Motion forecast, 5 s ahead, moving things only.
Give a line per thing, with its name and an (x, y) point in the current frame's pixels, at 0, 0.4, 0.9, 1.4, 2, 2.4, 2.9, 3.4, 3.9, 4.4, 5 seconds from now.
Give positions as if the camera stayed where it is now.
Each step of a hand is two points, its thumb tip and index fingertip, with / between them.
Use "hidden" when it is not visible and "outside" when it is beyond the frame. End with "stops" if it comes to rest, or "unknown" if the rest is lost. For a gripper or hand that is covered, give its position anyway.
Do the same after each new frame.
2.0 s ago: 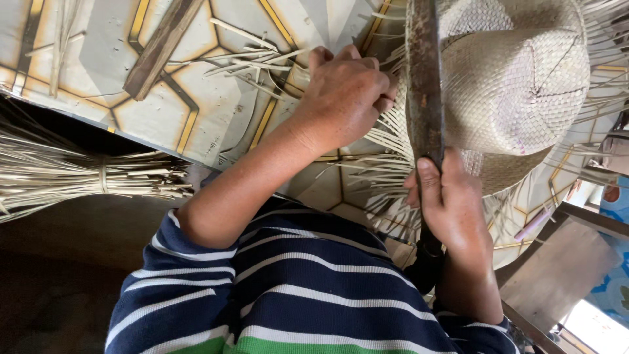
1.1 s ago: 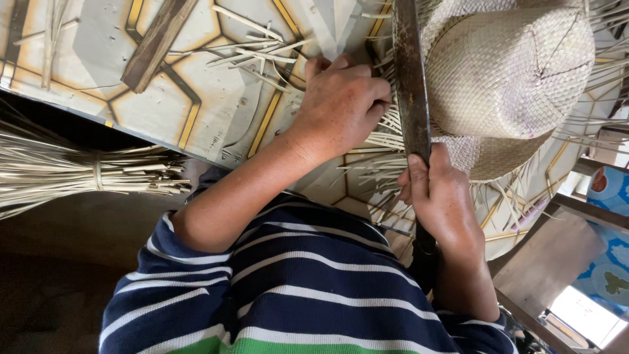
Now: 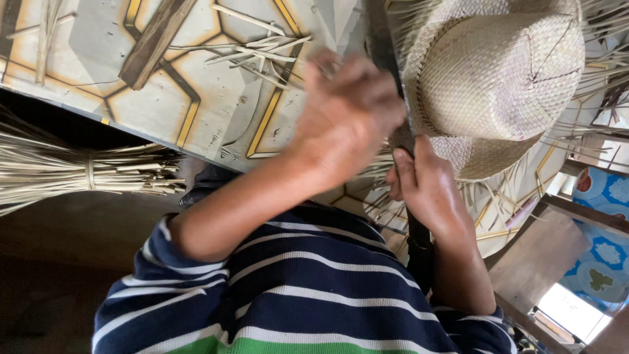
left hand: (382, 100)/(392, 113) (332, 92)/(370, 70) (385, 96)/(381, 104) (386, 110)/(384, 108) (371, 99)/(376, 107) (373, 100)/(380, 106) (329, 101)/(352, 98) (359, 101)/(377, 106) (352, 101)/(374, 107) (373, 103)/(388, 106) (345, 101)/(365, 97)
right hand: (397, 154)/(400, 155) (421, 160)/(425, 167) (415, 166)/(420, 174) (416, 167)/(420, 175) (410, 167)/(415, 175) (408, 169)/(413, 176) (415, 165)/(413, 174) (415, 169)/(417, 176) (408, 170)/(414, 178) (406, 169)/(411, 175) (417, 168)/(421, 176)

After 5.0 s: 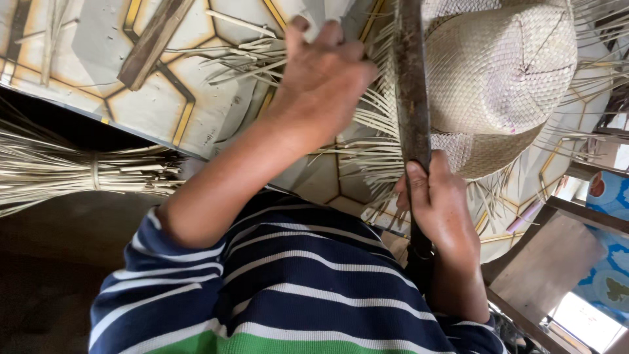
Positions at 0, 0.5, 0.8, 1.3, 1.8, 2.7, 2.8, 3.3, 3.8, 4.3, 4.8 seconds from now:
woven straw hat: (484, 73) (495, 108) (493, 110) (493, 109) (491, 117) (476, 79) (480, 87) (475, 90) (493, 101) stops
left hand: (337, 99)/(356, 95) (374, 102)/(385, 110) (373, 105)/(383, 113) (389, 129)/(392, 134) (353, 111)/(375, 103) (382, 76)/(380, 61) (396, 75)/(393, 68) (374, 98)/(367, 100) (380, 122)/(379, 116) (390, 115)/(385, 119) (388, 107)/(383, 114)
right hand: (411, 165)/(416, 173) (404, 182)/(410, 191) (401, 184)/(407, 193) (400, 180)/(407, 188) (394, 186)/(398, 195) (451, 180)/(448, 187) (444, 181)/(438, 189) (414, 171)/(414, 177) (417, 169)/(416, 175) (418, 175)/(421, 181) (423, 176)/(426, 182)

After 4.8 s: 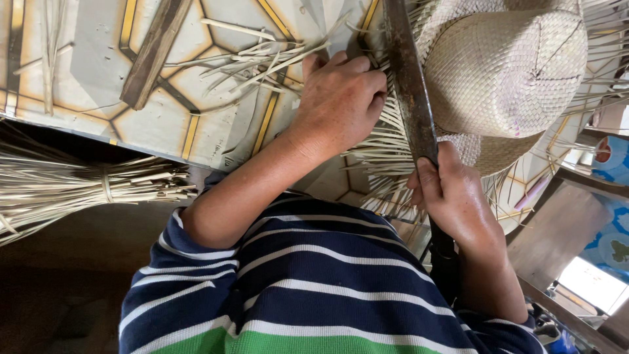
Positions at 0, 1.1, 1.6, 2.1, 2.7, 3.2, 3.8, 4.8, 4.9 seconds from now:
woven straw hat: (493, 75) (490, 70) (485, 71) (483, 69) (481, 76) (479, 78) (483, 74) stops
left hand: (380, 93)/(376, 99) (335, 87)/(362, 99) (369, 86)/(365, 93) (365, 89)/(358, 95) (379, 112)/(377, 121) (285, 56)/(291, 51) (375, 112)/(367, 90) (361, 93)/(359, 108) (363, 93)/(359, 110)
right hand: (422, 161)/(426, 166) (417, 152)/(415, 149) (414, 155)/(418, 163) (410, 156)/(414, 164) (404, 156)/(405, 155) (417, 159)/(419, 162) (408, 158)/(412, 163) stops

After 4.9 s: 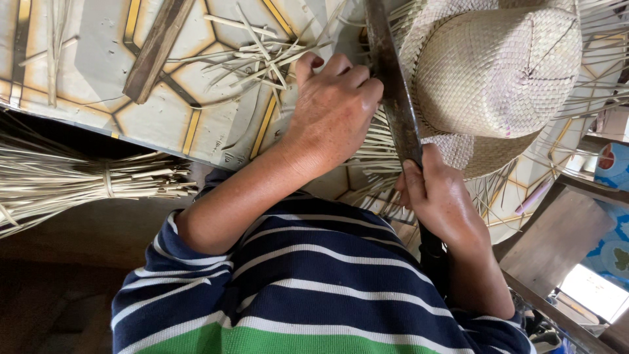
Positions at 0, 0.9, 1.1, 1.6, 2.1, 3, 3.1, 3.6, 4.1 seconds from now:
woven straw hat: (486, 75) (486, 68) (486, 67) (485, 63) (486, 62) (485, 57) stops
left hand: (365, 94)/(361, 111) (349, 87)/(369, 86) (353, 92)/(363, 91) (357, 92)/(355, 99) (366, 92)/(357, 87) (319, 65)/(332, 53) (241, 67)/(267, 44) (360, 92)/(363, 91) (339, 88)/(351, 93)
right hand: (408, 164)/(412, 168) (412, 159)/(415, 161) (412, 154)/(417, 159) (410, 159)/(416, 164) (413, 159)/(418, 160) (414, 154)/(417, 153) (420, 153)/(424, 154) (414, 154)/(418, 157) (410, 157)/(416, 163)

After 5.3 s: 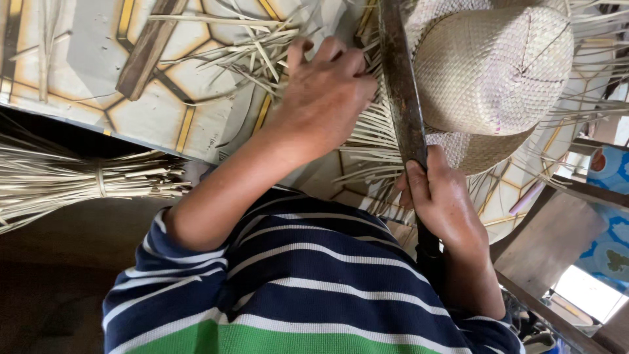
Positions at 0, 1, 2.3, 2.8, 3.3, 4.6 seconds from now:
woven straw hat: (482, 73) (472, 74) (476, 63) (472, 62) (475, 58) (473, 65)
left hand: (354, 100)/(361, 102) (363, 130)/(385, 131) (340, 93)/(349, 100) (369, 127)/(380, 130) (329, 98)/(347, 90) (391, 133)/(394, 144)
right hand: (410, 164)/(414, 170) (393, 164)/(401, 168) (402, 166)/(409, 170) (395, 160)/(399, 160) (407, 162)/(411, 160) (391, 158)/(388, 151)

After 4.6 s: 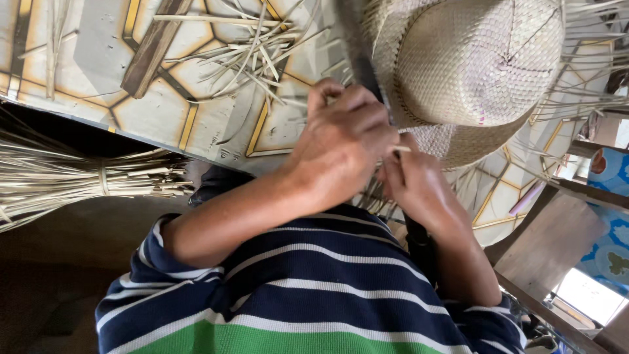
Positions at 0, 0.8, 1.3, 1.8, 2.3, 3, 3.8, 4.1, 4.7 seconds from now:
woven straw hat: (467, 65) (489, 133) (503, 138) (499, 131) stops
left hand: (386, 133)/(390, 143) (434, 85)/(440, 61) (405, 125)/(405, 127) (393, 122)/(396, 123) (392, 119)/(392, 120) (395, 122)/(389, 135) (390, 115)/(384, 120) (388, 113)/(387, 121) (396, 128)/(394, 127)
right hand: (387, 158)/(384, 152) (539, 267)/(526, 266) (446, 234)/(444, 236) (425, 200)/(447, 150) (415, 186)/(434, 136) (406, 184)/(424, 134) (417, 189)/(438, 141) (414, 192)/(435, 140) (408, 188)/(428, 137)

